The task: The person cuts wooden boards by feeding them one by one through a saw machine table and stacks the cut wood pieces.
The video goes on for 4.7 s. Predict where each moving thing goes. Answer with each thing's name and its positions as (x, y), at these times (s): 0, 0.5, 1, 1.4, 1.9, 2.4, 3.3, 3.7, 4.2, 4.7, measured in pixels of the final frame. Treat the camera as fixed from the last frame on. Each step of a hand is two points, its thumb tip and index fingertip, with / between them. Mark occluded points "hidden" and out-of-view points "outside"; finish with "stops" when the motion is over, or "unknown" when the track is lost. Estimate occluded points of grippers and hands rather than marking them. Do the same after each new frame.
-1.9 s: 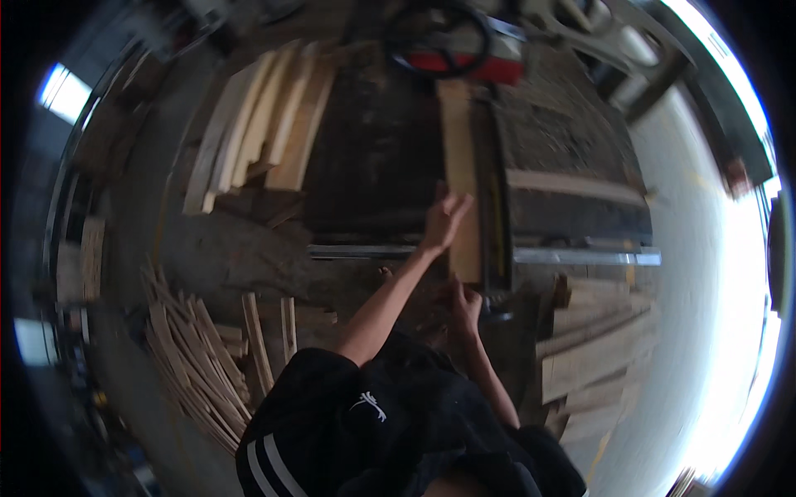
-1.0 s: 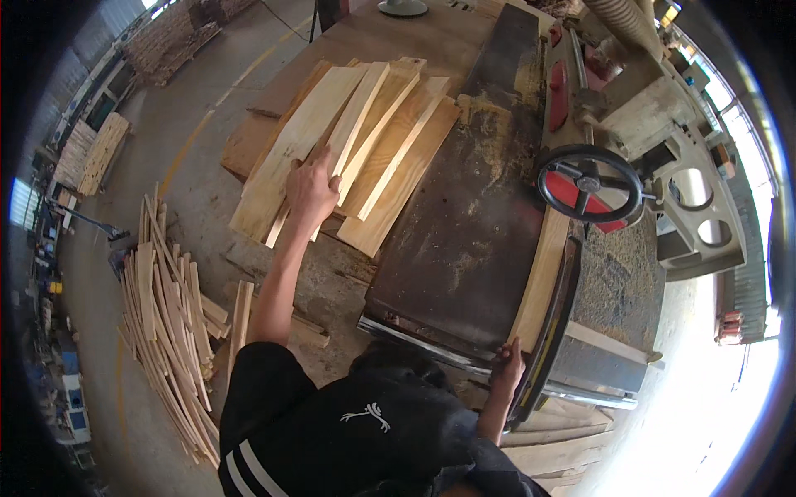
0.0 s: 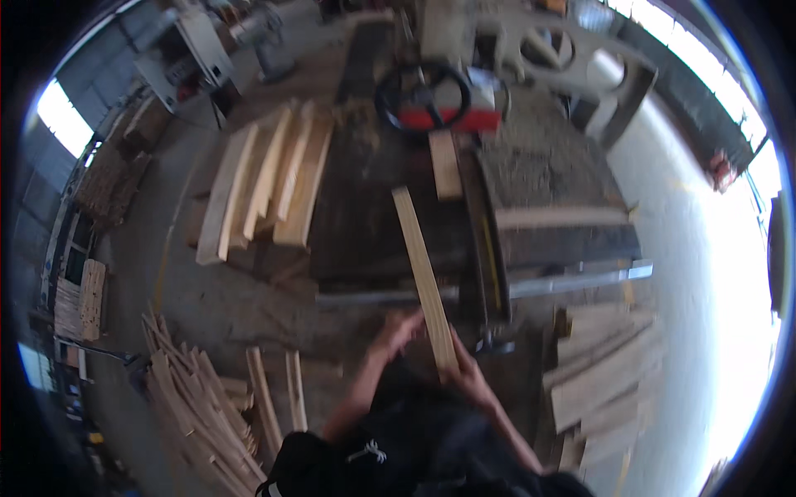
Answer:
narrow pale wooden board: (424, 280) (465, 258) (464, 232) (467, 213) (470, 200) (459, 166) (439, 143) (439, 143) hidden hidden
wooden board with brown patch: (224, 193) (224, 193) (224, 193) (224, 193) (233, 194) (272, 193) (437, 277) (440, 237) (447, 207) (446, 193)
left hand: (415, 310)/(423, 306) (469, 288)/(464, 260) (464, 250)/(461, 232) (268, 181)/(258, 184) (245, 208)/(222, 195) (290, 169)/(266, 173) (415, 282)/(413, 270) (433, 244)/(421, 224) (307, 182)/(282, 158) (270, 183)/(242, 178)
right hand: (437, 365)/(449, 328) (471, 345)/(468, 335) (475, 317)/(461, 329) (488, 290)/(478, 304) (491, 259)/(480, 269) (479, 215)/(467, 220) (455, 355)/(463, 330) (454, 320)/(447, 335) (475, 293)/(473, 315) (474, 260)/(471, 278)

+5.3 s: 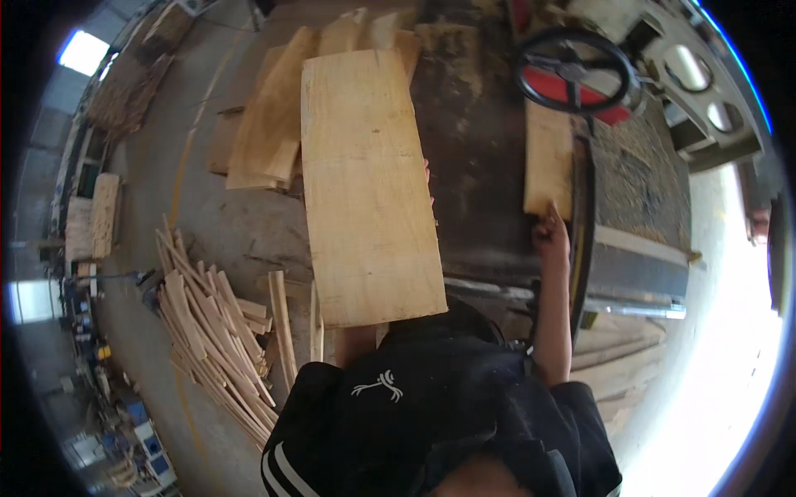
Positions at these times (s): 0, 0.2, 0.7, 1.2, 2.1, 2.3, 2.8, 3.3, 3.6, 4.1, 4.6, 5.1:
wooden board with brown patch: (549, 143) (556, 137) (569, 152) (569, 152) hidden hidden hidden hidden hidden hidden hidden hidden
wide pale wooden board: (369, 186) (424, 225) (498, 308) (546, 375) (525, 212) (538, 190) (535, 144) (545, 126) (545, 126) (545, 126) hidden hidden
wooden board with bold orange grain: (336, 37) (336, 37) (336, 37) (336, 37) (336, 37) (336, 37) (336, 37) (391, 156) (492, 267) (538, 284) (555, 210) (552, 179)
left hand: (347, 242)/(364, 228) (392, 258)/(411, 242) (462, 326)/(436, 269) (443, 298)/(466, 244) (490, 306)/(485, 242) (506, 273)/(498, 206) (386, 108)/(351, 80) (360, 155)/(394, 147) (438, 235)/(484, 230) (506, 279)/(506, 265) (532, 226)/(523, 207) (349, 99)/(323, 85)
right hand: (551, 200)/(550, 207) (555, 185)/(546, 186) (490, 371)/(514, 333) (612, 397)/(591, 351) (513, 307)/(506, 302) (529, 278)/(511, 286) (551, 221)/(539, 230) (535, 206)/(528, 193) (464, 355)/(479, 311) (498, 349)/(490, 336) (529, 284)/(515, 296) (548, 263)/(537, 277)

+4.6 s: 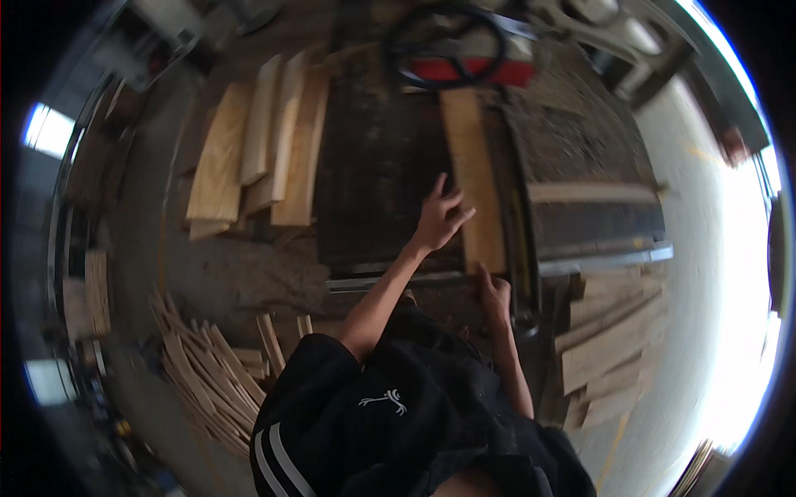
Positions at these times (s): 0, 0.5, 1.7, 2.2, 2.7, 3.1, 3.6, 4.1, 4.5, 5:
wooden board with bold orange grain: (474, 180) (470, 154) (461, 105) (461, 105) hidden hidden hidden hidden hidden hidden
slim pale wooden board: (259, 121) (261, 120) (465, 290) (480, 227) (473, 184) (467, 160) (461, 138) (473, 138) (490, 129) (490, 129)
wide wooden board with swirling grain: (285, 130) (285, 130) (285, 130) (285, 130) (285, 128) (285, 128) (267, 161) (366, 256) (431, 289) (476, 247)
left hand: (461, 204)/(450, 190) (279, 138)/(256, 131) (452, 292)/(432, 265) (478, 234)/(457, 205) (300, 156)/(276, 142) (298, 156)/(266, 148) (252, 192)/(279, 174) (346, 274)/(384, 257) (391, 301)/(399, 282) (437, 331)/(422, 270)
right hand: (479, 262)/(472, 279) (495, 237)/(489, 254) (462, 359)/(481, 317) (475, 310)/(461, 321) (497, 289)/(487, 305) (504, 256)/(492, 276) (491, 212)/(483, 233) (477, 173)/(471, 181) (459, 342)/(470, 304) (487, 317)/(475, 304)

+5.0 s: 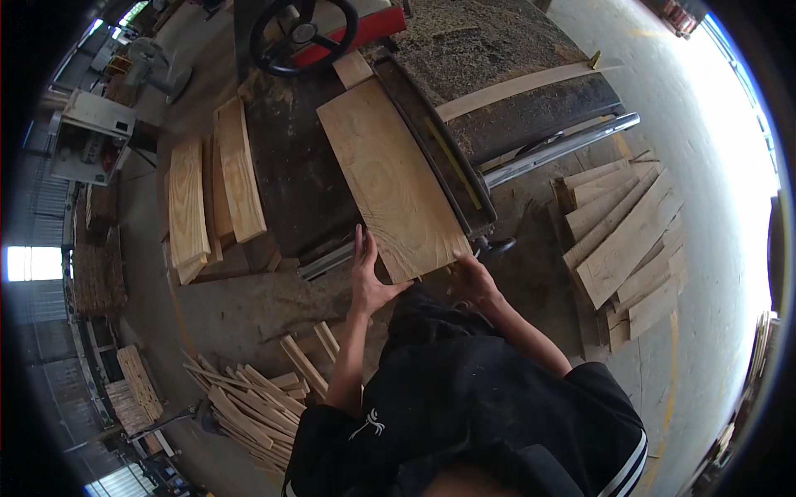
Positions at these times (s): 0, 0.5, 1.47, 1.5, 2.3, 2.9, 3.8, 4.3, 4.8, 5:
wide wooden board with swirling grain: (392, 180) (360, 143) (344, 107) (341, 106) (323, 90) (323, 90) hidden hidden hidden hidden
golden wooden board: (239, 170) (239, 170) (273, 191) (271, 193) (360, 225) (401, 176) (376, 120) (370, 104) (369, 98) (365, 98)
wooden board with dark knots: hidden hidden (236, 163) (236, 163) (236, 163) (236, 163) (236, 163) (237, 171) (282, 204) (300, 219)
left hand: (412, 282)/(369, 227) (351, 216)/(312, 180) (286, 212)/(286, 200) (279, 216)/(294, 197) (362, 257)/(344, 245) (409, 210)/(393, 197) (264, 174)/(229, 177) (262, 185)/(234, 183) (279, 233)/(311, 195) (296, 256)/(323, 211)
right hand: (455, 250)/(442, 242) (443, 222)/(436, 242) (416, 152)/(414, 165) (414, 150)/(411, 161) (402, 264)/(402, 226) (452, 251)/(435, 243) (435, 184)/(435, 210) (420, 148)/(422, 167) (402, 134)/(397, 152) (389, 133)/(383, 153)

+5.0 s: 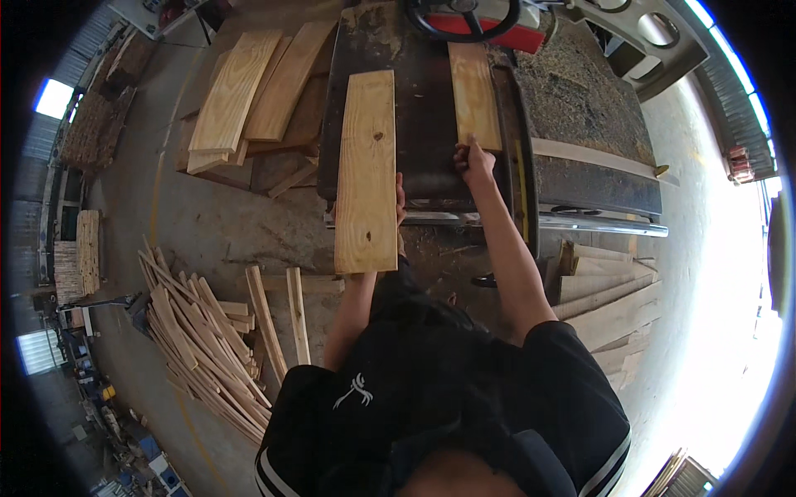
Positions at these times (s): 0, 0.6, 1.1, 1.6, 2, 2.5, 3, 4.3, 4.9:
golden wooden board: (473, 89) (473, 93) (477, 68) (466, 58) (466, 58) (466, 58) (466, 58) hidden hidden
wooden board with dark knots: (368, 168) (368, 212) (348, 244) (353, 255) (456, 225) (477, 203) (486, 166) (470, 102) (469, 76)
yellowish wooden board with oval grain: (233, 91) (233, 91) (233, 91) (233, 91) (233, 91) (233, 91) (233, 91) (258, 108) (362, 144)
left hand: (339, 200)/(385, 170) (341, 237)/(389, 210) (339, 266)/(363, 227) (372, 280)/(371, 258) (442, 302)/(437, 241) (471, 285)/(465, 228) (475, 264)/(471, 201) (267, 160)/(232, 147) (327, 228)/(346, 215)
right hand: (471, 131)/(456, 145) (476, 128)/(466, 140) (483, 95)/(479, 100) (424, 181)/(421, 177) (466, 292)/(478, 263) (495, 274)/(488, 266) (493, 258)/(480, 267) (503, 182)/(498, 190) (478, 121)/(472, 126)

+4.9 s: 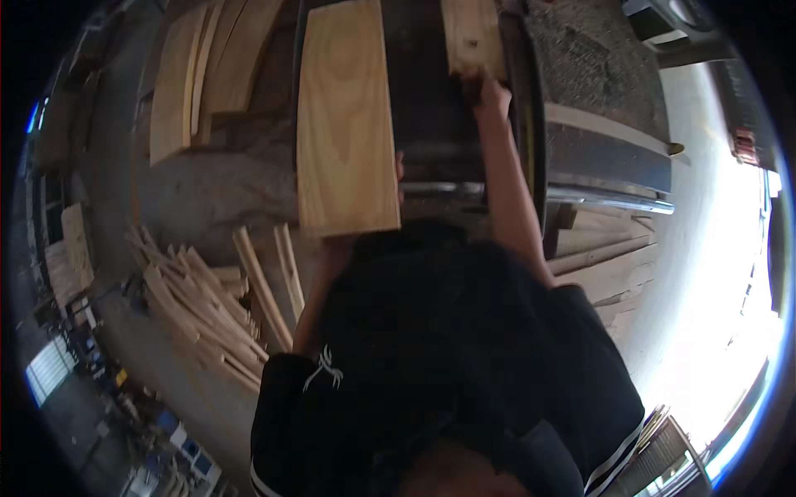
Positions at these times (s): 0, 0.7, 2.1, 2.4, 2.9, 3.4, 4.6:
wooden board with dark knots: (473, 37) (487, 9) hidden hidden hidden hidden hidden
yellowish wooden board with oval grain: (346, 118) (416, 191) (466, 64) (466, 56) (468, 42) (467, 24) hidden
reddish-brown wooden board: (243, 56) (243, 56) (243, 56) (252, 35) (254, 55) (340, 126) (475, 84)
left hand: (313, 213)/(333, 193) (409, 277)/(384, 235) (409, 126)/(402, 69) (296, 71)/(258, 45) (272, 86)/(274, 73) (295, 223)/(333, 210) (468, 180)/(453, 124)
right hand: (478, 83)/(471, 87) (425, 219)/(439, 174) (489, 155)/(476, 170) (502, 144)/(493, 161) (500, 103)/(496, 121) (450, 78)/(446, 82) (499, 170)/(486, 185)

